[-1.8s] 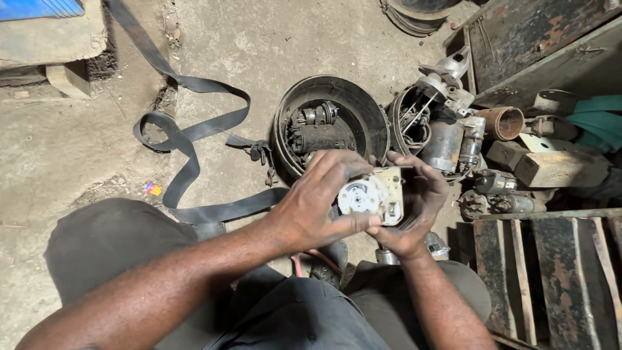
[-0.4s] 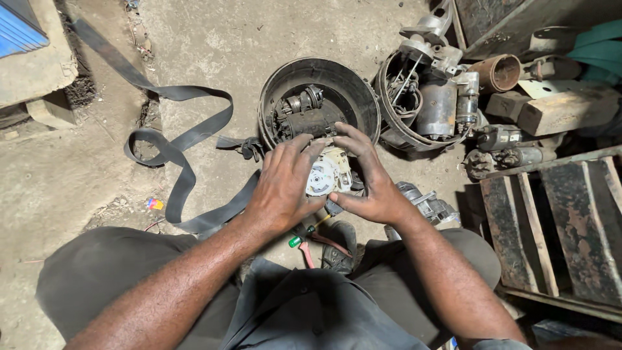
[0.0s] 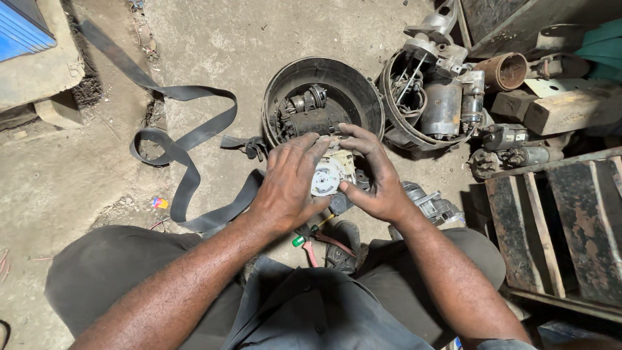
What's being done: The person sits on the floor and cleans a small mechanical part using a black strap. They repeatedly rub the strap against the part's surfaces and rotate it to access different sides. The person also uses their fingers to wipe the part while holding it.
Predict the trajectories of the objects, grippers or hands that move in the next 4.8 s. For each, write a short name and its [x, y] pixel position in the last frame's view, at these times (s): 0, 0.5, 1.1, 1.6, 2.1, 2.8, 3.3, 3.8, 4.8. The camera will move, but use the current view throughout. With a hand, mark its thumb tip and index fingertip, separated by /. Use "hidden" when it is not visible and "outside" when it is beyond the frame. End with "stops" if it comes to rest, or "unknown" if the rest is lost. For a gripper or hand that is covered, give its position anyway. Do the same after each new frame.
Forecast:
seat belt retractor with white wheel: [331, 174] [332, 174] [329, 174] [329, 174] [335, 175] [349, 180] [358, 167] [359, 164] [344, 166]
left hand: [326, 201]/[324, 138] [331, 202]/[323, 138] [330, 203]/[319, 139] [332, 204]/[319, 139] [334, 203]/[328, 144] [348, 220]/[339, 156] [346, 206]/[335, 164] [334, 197]/[349, 155] [329, 190]/[341, 155]
right hand: [342, 186]/[343, 144] [349, 180]/[347, 138] [345, 178]/[342, 140] [346, 173]/[339, 142] [347, 186]/[354, 158] [355, 205]/[379, 144] [368, 186]/[392, 135] [366, 179]/[386, 130] [358, 163]/[358, 132]

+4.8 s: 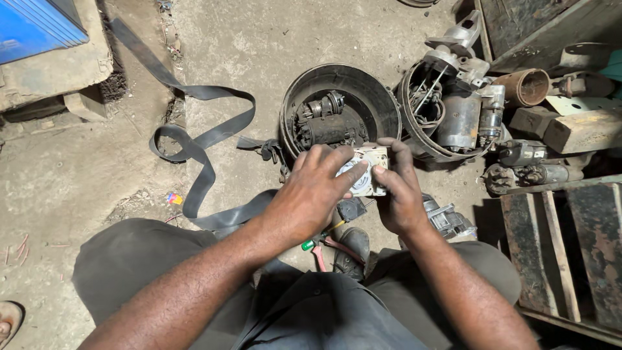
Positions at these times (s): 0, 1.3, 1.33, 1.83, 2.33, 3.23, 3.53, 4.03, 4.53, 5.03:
seat belt retractor with white wheel: [364, 173] [403, 165] [405, 164] [526, 159] [499, 135] [474, 150] [442, 155] [410, 165] [395, 162] [385, 166]
long black seat belt strap: [205, 175] [202, 182] [201, 182] [258, 106] hidden hidden [189, 195] [183, 190] [196, 150] [184, 183]
left hand: [349, 195]/[363, 162] [330, 186]/[335, 136] [327, 184]/[335, 137] [183, 110]/[194, 88] unknown
right hand: [379, 171]/[379, 140] [429, 166]/[422, 124] [431, 169]/[428, 124] [556, 173]/[570, 129] [526, 145]/[539, 102] [502, 155]/[506, 111] [473, 160]/[477, 110] [434, 168]/[435, 120] [413, 162]/[408, 122] [407, 162]/[405, 126]

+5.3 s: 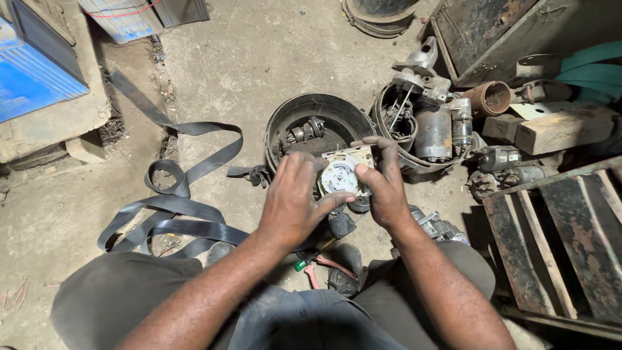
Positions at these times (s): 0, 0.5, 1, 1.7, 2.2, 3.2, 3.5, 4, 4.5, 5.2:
seat belt retractor with white wheel: [345, 174] [348, 174] [347, 174] [350, 174] [374, 184] [370, 173] [360, 180] [358, 178] [358, 176] [371, 172]
long black seat belt strap: [173, 204] [173, 204] [173, 204] [173, 204] [158, 210] [163, 205] stops
left hand: [349, 202]/[322, 164] [335, 198]/[338, 161] [340, 203]/[335, 163] [329, 205]/[340, 165] [335, 216]/[332, 145] [355, 222]/[342, 174] [361, 222]/[338, 173] [353, 223]/[341, 170] [349, 213]/[344, 170] [348, 220]/[352, 184]
right hand: [364, 169]/[366, 140] [359, 171]/[364, 144] [356, 173]/[361, 146] [359, 176]/[365, 143] [389, 205]/[406, 151] [391, 181]/[397, 136] [373, 187]/[382, 143] [371, 182]/[377, 142] [366, 188]/[380, 143] [379, 192]/[396, 144]

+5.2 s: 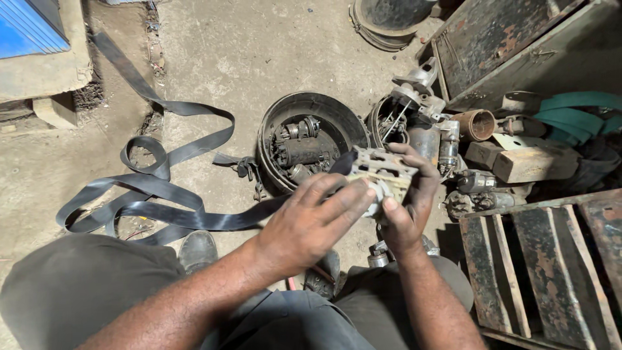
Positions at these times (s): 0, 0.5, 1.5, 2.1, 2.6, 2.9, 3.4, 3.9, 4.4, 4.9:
seat belt retractor with white wheel: [382, 181] [412, 203] [447, 174] [456, 176] [387, 179] [387, 180] [395, 185] [410, 202] [431, 224] [438, 212]
long black seat belt strap: [157, 187] [144, 189] [237, 187] [188, 200] [161, 184] [161, 184] [161, 184] [143, 187] [132, 190] [138, 187]
left hand: [350, 225]/[365, 190] [336, 216]/[363, 158] [199, 221]/[247, 196] [280, 308]/[285, 284] [378, 221]/[365, 173] [378, 222]/[366, 175] [374, 234]/[368, 179] [363, 233]/[367, 174] [369, 262]/[376, 220] [374, 264]/[392, 214]
right hand: [387, 202]/[408, 157] [440, 226]/[451, 167] [496, 185]/[488, 141] [506, 182]/[478, 141] [410, 188]/[418, 144] [402, 195]/[416, 149] [411, 206]/[435, 156] [430, 234]/[459, 180] [477, 260]/[483, 188] [479, 243]/[477, 176]

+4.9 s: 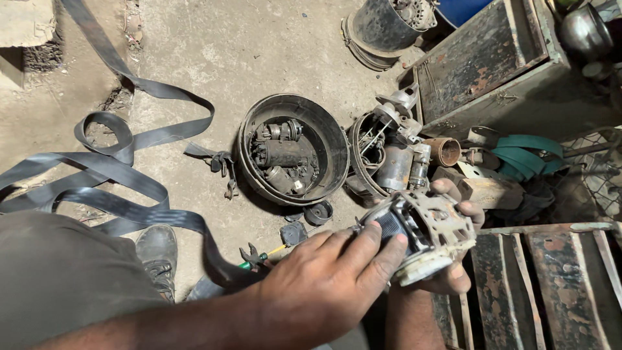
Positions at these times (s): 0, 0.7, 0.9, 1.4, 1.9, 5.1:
seat belt retractor with white wheel: [428, 236] [395, 225] [392, 222] [383, 216] [397, 228] [500, 185]
long black seat belt strap: [131, 179] [154, 181] [154, 181] [154, 181] [154, 181] [243, 197]
left hand: [367, 281]/[390, 234] [384, 281]/[379, 230] [377, 274]/[377, 225] [337, 244]/[388, 223] [369, 265]/[394, 237] outside
right hand: [459, 267]/[461, 206] [409, 255]/[430, 207] [406, 247]/[428, 203] [398, 237]/[417, 194] [408, 254]/[429, 207] [524, 213]/[544, 161]

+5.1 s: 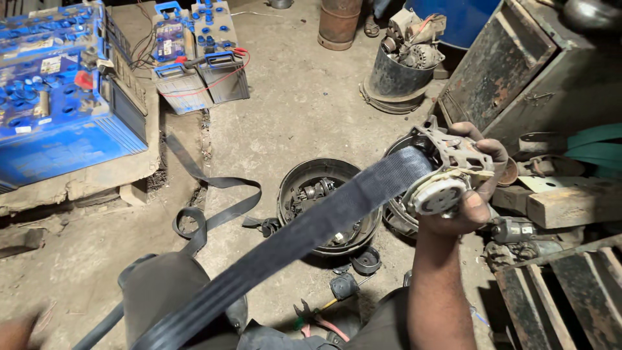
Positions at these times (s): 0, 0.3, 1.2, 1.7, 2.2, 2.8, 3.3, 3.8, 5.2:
seat belt retractor with white wheel: [445, 177] [447, 185] [393, 179] [387, 181] [392, 170] [394, 174] [395, 179] [312, 218] [367, 184]
long black seat belt strap: [282, 248] [338, 226] [189, 224] [189, 224] [189, 224] [179, 223] [176, 226] [146, 257] [185, 223]
left hand: [66, 287]/[57, 257] [316, 235]/[318, 203] [358, 235]/[387, 199] [366, 237]/[376, 199] [379, 221]/[369, 166] [343, 201]/[353, 165] [321, 251]/[338, 211] outside/[216, 347] [355, 233]/[354, 186]
right hand: [473, 197]/[481, 145] [468, 205]/[484, 152] [407, 207]/[431, 156] [404, 209]/[426, 161] [428, 167]/[410, 132] [421, 172]/[408, 133] [426, 180]/[414, 138] [335, 225]/[329, 175] [385, 201]/[395, 153]

